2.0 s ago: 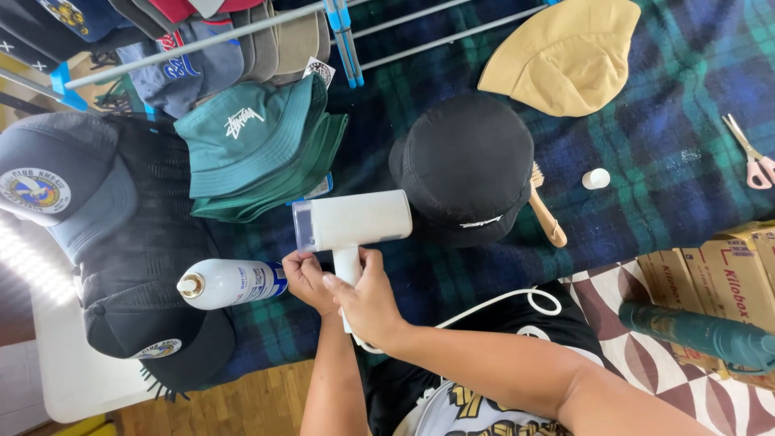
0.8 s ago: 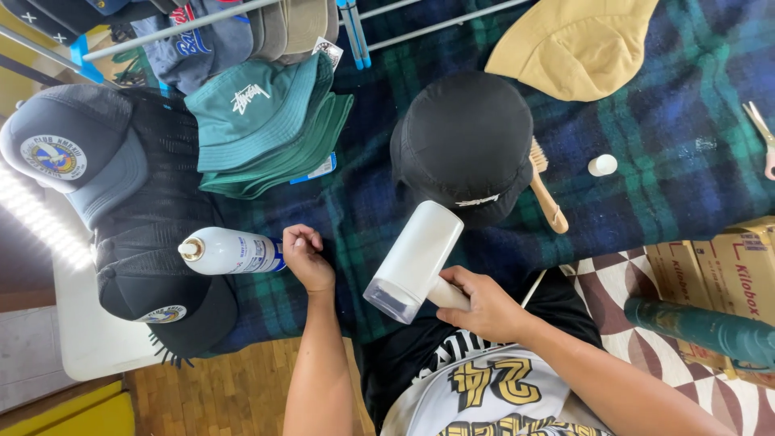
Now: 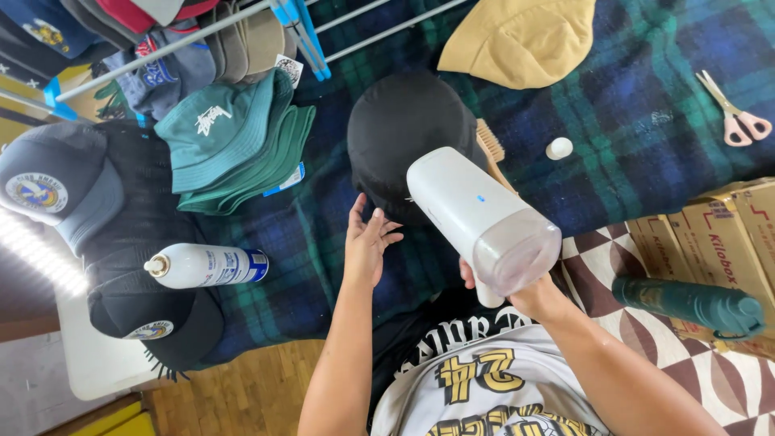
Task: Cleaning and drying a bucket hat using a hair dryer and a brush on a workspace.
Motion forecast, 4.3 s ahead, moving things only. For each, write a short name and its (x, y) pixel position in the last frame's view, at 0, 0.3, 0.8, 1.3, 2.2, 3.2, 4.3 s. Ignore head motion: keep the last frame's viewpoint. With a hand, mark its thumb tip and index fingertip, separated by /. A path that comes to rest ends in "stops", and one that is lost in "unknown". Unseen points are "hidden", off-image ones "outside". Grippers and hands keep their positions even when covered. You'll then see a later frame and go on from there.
white handheld steamer dryer: (480, 225) (528, 204) (532, 174) (535, 152) (501, 54) (513, 219) (506, 225)
left hand: (378, 213)/(364, 199) (391, 214)/(377, 201) (391, 218)/(387, 220) (389, 221)/(385, 223) (400, 222)/(400, 223) (394, 225)/(392, 215) (395, 220)/(400, 217)
right hand: (455, 278)/(460, 274) (493, 237)/(498, 260) (506, 222)/(503, 208) (521, 197)/(512, 188) (525, 61)/(515, 96) (483, 260)/(488, 251) (467, 256)/(474, 249)

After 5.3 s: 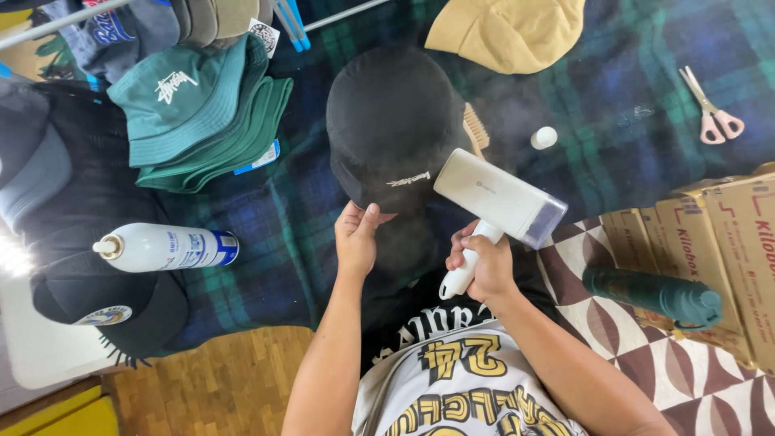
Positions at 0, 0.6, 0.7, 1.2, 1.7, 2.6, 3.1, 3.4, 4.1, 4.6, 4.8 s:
white handheld steamer dryer: (498, 202) (511, 177) (515, 167) (520, 146) (489, 213) (371, 244) (392, 243) (390, 242) (503, 207) (500, 192) (510, 178)
left hand: (373, 204)/(380, 198) (369, 203)/(376, 198) (369, 202)/(375, 198) (371, 203)/(376, 199) (371, 204)/(375, 203) (294, 205)/(295, 205) (297, 208)/(299, 209) (295, 209)/(298, 211) (392, 214)/(382, 193) (388, 211)/(382, 198) (387, 210)/(381, 196)
right hand: (462, 240)/(467, 235) (482, 220)/(484, 214) (487, 211)/(490, 204) (503, 198)/(498, 191) (474, 236)/(473, 235) (406, 265)/(400, 243) (427, 268)/(421, 243) (424, 266)/(420, 243) (490, 239)/(482, 240) (492, 219)/(480, 218) (499, 207)/(487, 206)

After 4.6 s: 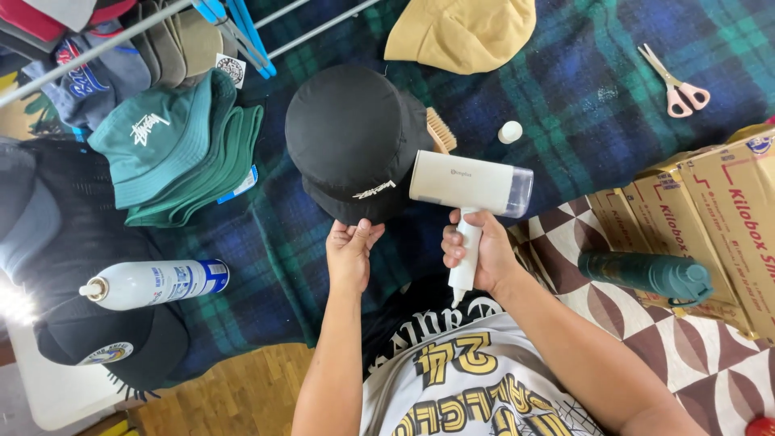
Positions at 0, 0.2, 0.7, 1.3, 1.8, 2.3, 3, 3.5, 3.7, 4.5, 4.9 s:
white handheld steamer dryer: (470, 190) (476, 176) (483, 154) (479, 96) (455, 65) (437, 24) (425, 41) (449, 60) (474, 95) (417, 255) (405, 261)
left hand: (367, 221)/(360, 209) (366, 220)/(358, 207) (365, 219)/(358, 207) (368, 222)/(361, 206) (367, 224)/(359, 209) (367, 220)/(361, 210) (367, 218)/(359, 220) (367, 223)/(359, 214) (366, 227)/(358, 214) (340, 227)/(341, 220) (331, 218)/(332, 214)
right hand: (465, 218)/(454, 218) (469, 205)/(459, 206) (482, 190)/(470, 193) (490, 125)/(476, 137) (475, 67)/(467, 101) (462, 27)/(456, 63) (439, 41)/(443, 76) (476, 61)/(465, 95) (497, 102)/(482, 131) (445, 264)/(451, 262) (453, 258)/(437, 257)

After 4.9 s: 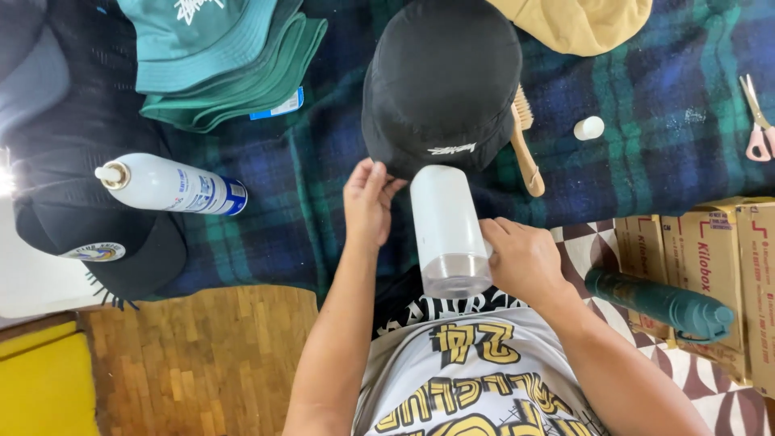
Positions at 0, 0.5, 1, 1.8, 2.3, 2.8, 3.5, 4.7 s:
white handheld steamer dryer: (449, 233) (427, 225) (425, 223) (454, 226) (440, 227) (474, 232) (540, 192) (550, 173)
left hand: (381, 166)/(383, 163) (375, 156)/(379, 155) (376, 156)/(378, 156) (372, 157)/(375, 157) (372, 158)/(374, 158) (410, 187)/(410, 183) (407, 188)/(407, 187) (423, 197)/(425, 181)
right hand: (502, 242)/(486, 237) (476, 248)/(461, 231) (465, 248)/(456, 224) (492, 252)/(491, 230) (476, 248)/(472, 225) (518, 237)/(506, 227) (542, 219)/(549, 229) (521, 213)/(533, 229)

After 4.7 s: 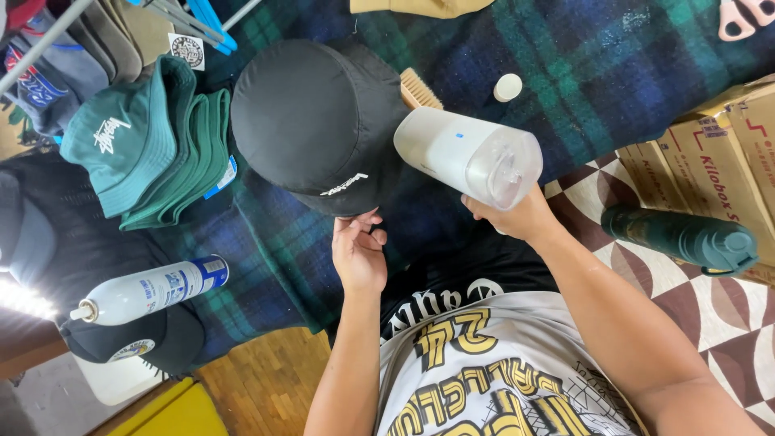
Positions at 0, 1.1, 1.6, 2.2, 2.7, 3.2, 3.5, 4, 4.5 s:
white handheld steamer dryer: (469, 159) (470, 81) (432, 7) (445, 24) (462, 175) (413, 236) (377, 252) (293, 250) (238, 220)
left hand: (358, 224)/(357, 206) (388, 209)/(375, 204) (392, 205)/(384, 209) (392, 203)/(381, 210) (345, 215)/(341, 202) (281, 196)/(251, 177) (272, 164)/(256, 136) (251, 178)/(234, 158) (219, 205)/(220, 200)
right hand: (453, 209)/(471, 221) (471, 129)/(473, 133) (451, 27)/(449, 61) (470, 37)/(466, 71) (464, 217)/(475, 217) (443, 275)/(441, 246) (422, 277)/(404, 247) (323, 285)/(322, 250) (256, 267)/(270, 228)

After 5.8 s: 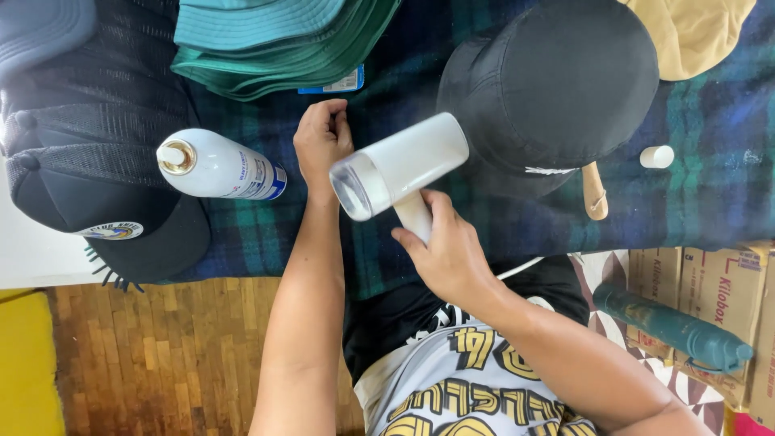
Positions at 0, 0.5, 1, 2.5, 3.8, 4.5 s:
white handheld steamer dryer: (400, 170) (412, 188) (463, 240) (535, 240) (657, 167) (680, 133)
left hand: (339, 113)/(345, 105) (339, 111)/(346, 103) (358, 114)/(353, 106) (439, 165)/(438, 147) (466, 197)/(455, 188) (463, 198)/(452, 188)
right hand: (394, 230)/(421, 195) (412, 247)/(436, 210) (479, 292)/(494, 255) (553, 280)/(556, 254) (633, 214)/(613, 189) (677, 191)/(645, 173)

